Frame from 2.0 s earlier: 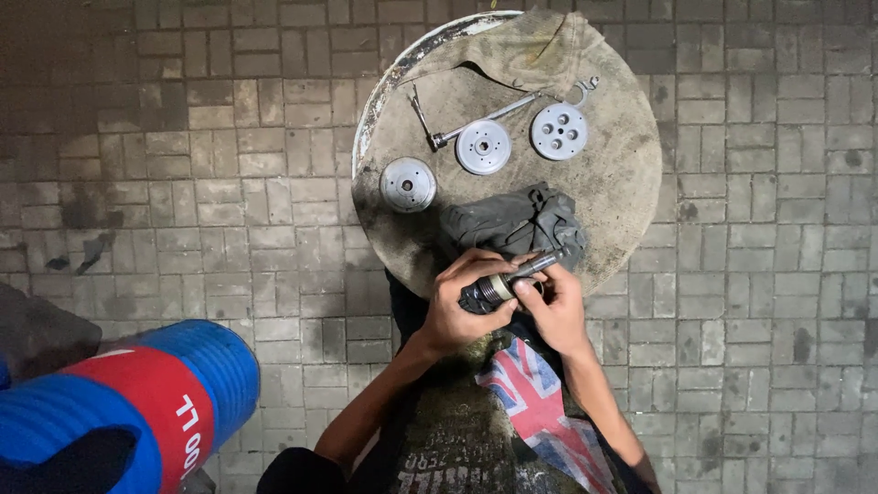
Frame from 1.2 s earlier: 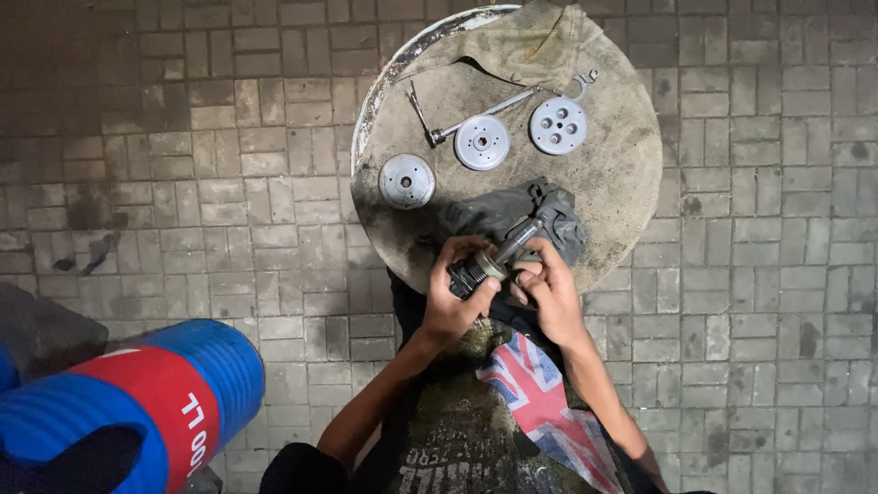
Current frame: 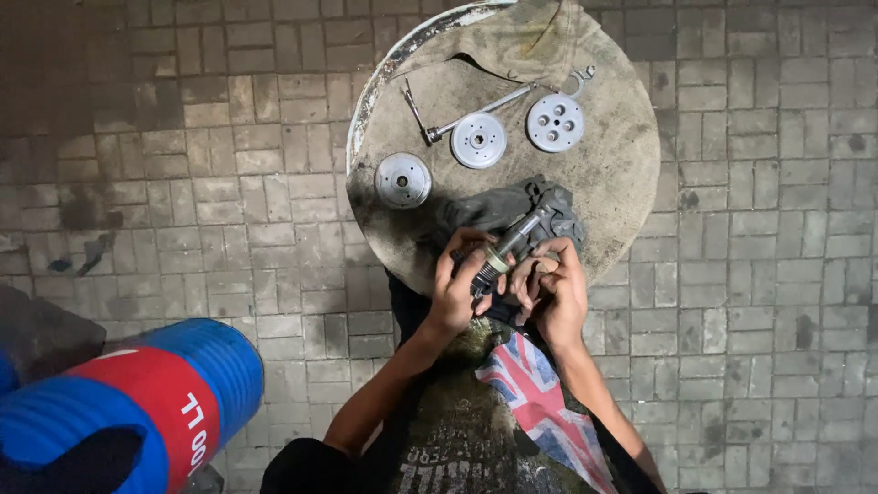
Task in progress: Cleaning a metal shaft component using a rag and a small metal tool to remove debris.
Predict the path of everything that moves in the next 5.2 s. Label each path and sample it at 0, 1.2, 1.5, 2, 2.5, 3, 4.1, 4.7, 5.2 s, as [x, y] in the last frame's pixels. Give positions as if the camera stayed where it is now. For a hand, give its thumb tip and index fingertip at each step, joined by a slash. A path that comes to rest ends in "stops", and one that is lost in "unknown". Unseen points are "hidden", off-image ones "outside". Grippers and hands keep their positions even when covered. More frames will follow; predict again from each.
left hand: [479, 247]/[492, 238] [482, 250]/[486, 239] [504, 258]/[503, 243] [497, 259]/[500, 247] [501, 259]/[507, 246] [501, 253]/[503, 235] [503, 252]/[506, 241] stops
right hand: [542, 271]/[541, 248] [514, 265]/[517, 261] [515, 267]/[521, 253] [516, 273]/[525, 261] [523, 275]/[526, 263] [525, 271]/[529, 266] [519, 265]/[529, 266] stops

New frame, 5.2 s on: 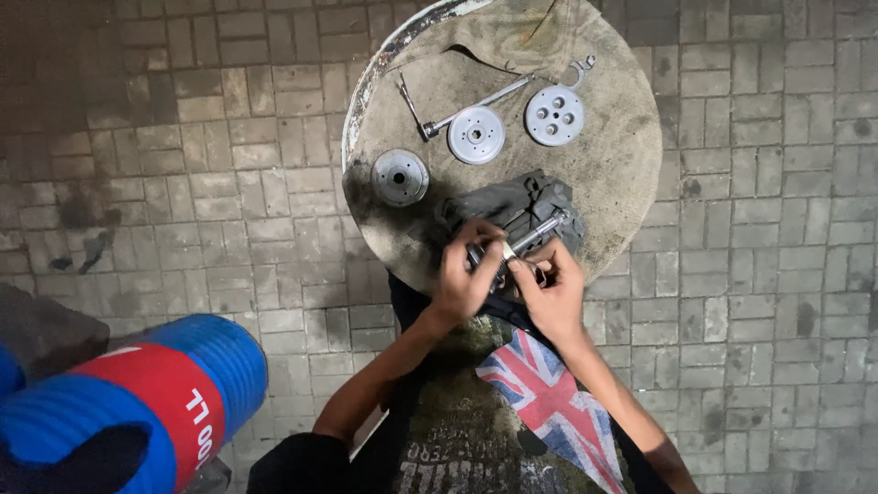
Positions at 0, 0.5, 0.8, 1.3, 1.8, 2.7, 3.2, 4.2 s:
left hand: [501, 244]/[505, 238] [510, 248]/[509, 237] [492, 240]/[505, 238] [489, 238]/[496, 236] [477, 241]/[491, 238] [502, 249]/[505, 239] [498, 251]/[502, 245] [491, 249]/[495, 247]
right hand: [514, 261]/[527, 261] [516, 258]/[530, 259] [504, 262]/[519, 262] [505, 261]/[519, 264] [523, 255]/[526, 256] [512, 259]/[519, 250] [515, 271]/[552, 201] [508, 268]/[535, 235]

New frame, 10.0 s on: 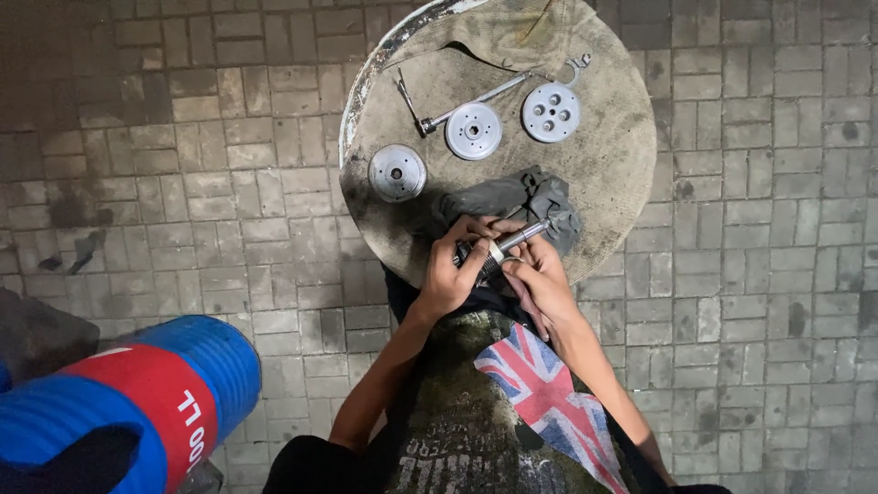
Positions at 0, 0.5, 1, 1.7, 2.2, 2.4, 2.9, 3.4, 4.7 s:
metal shaft with black ribbed end: [502, 246] [502, 247] [509, 250] [504, 251] [504, 250] [504, 249] [501, 251] [510, 261] [510, 248]
left hand: [484, 238]/[491, 239] [488, 242]/[493, 235] [493, 246]/[500, 245] [487, 240]/[495, 241] [486, 240]/[494, 242] [487, 245]/[492, 243] [483, 241]/[493, 243] [498, 268]/[505, 253] [480, 244]/[491, 233]
right hand: [502, 262]/[501, 222] [498, 267]/[497, 228] [502, 264]/[505, 234] [502, 268]/[506, 235] [500, 261]/[502, 234] [500, 260]/[502, 232] [497, 267]/[502, 235] [495, 285]/[508, 228] [508, 273]/[521, 246]

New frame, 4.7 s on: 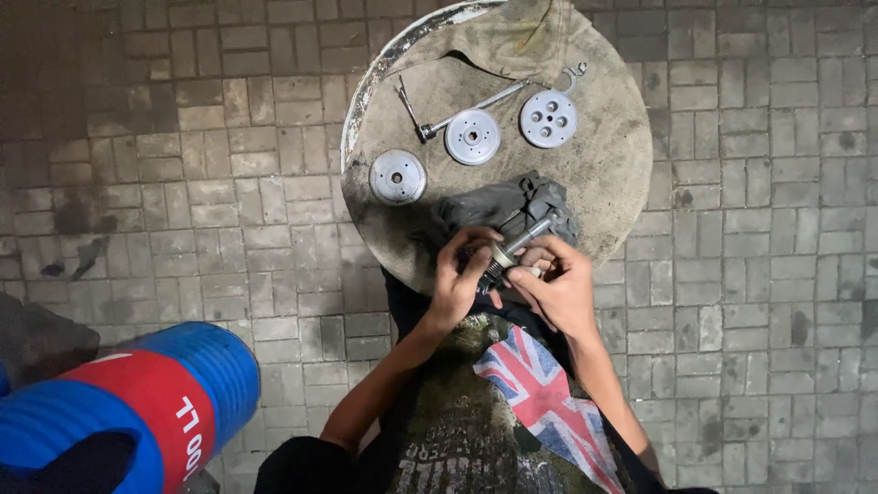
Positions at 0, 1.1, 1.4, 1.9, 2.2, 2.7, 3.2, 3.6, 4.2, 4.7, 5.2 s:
metal shaft with black ribbed end: [509, 251] [508, 252] [505, 251] [489, 252] [471, 246] [482, 245] [482, 235] [483, 240] [481, 232] stops
small pinkish-brown rag: [525, 279] [530, 273] [524, 279] [504, 282] [486, 279] [493, 278] [494, 267] stops
left hand: [479, 247]/[490, 235] [501, 257]/[504, 242] [499, 254]/[502, 240] [482, 263]/[486, 242] [459, 251]/[467, 234] [473, 256]/[480, 236] [469, 243]/[476, 230] [469, 246]/[477, 234] [466, 237]/[473, 224] [469, 246]/[476, 228] [475, 246]/[479, 229]
right hand: [507, 276]/[519, 249] [515, 261]/[525, 264] [516, 266]/[524, 264] [497, 266]/[504, 268] [478, 263]/[488, 269] [489, 260]/[498, 270] [488, 249]/[498, 262] [487, 255]/[499, 266] [484, 249]/[497, 257] stops

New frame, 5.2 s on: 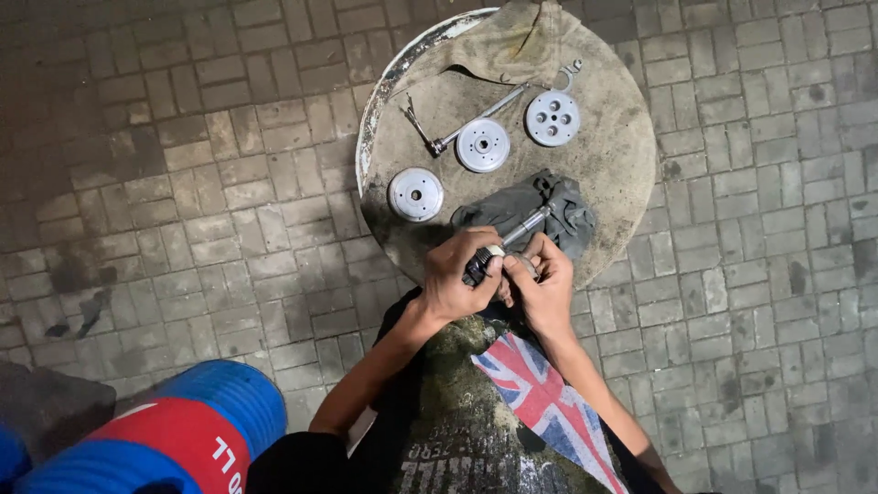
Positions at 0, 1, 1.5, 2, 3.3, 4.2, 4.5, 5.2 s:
small pinkish-brown rag: [517, 273] [533, 268] [515, 271] [511, 271] [507, 283] [508, 288] [501, 287] [543, 270]
left hand: [500, 258]/[501, 241] [464, 233]/[478, 230] [470, 236]/[482, 232] [467, 234]/[482, 231] [474, 241]/[485, 236] [470, 243]/[485, 240] [473, 243]/[487, 239] [478, 228]/[498, 225]
right hand: [509, 256]/[520, 266] [529, 253]/[530, 259] [501, 258]/[511, 256] [494, 255]/[508, 259] [500, 254]/[517, 262] [500, 262]/[518, 268] [495, 256]/[514, 262] [547, 250]/[553, 242]

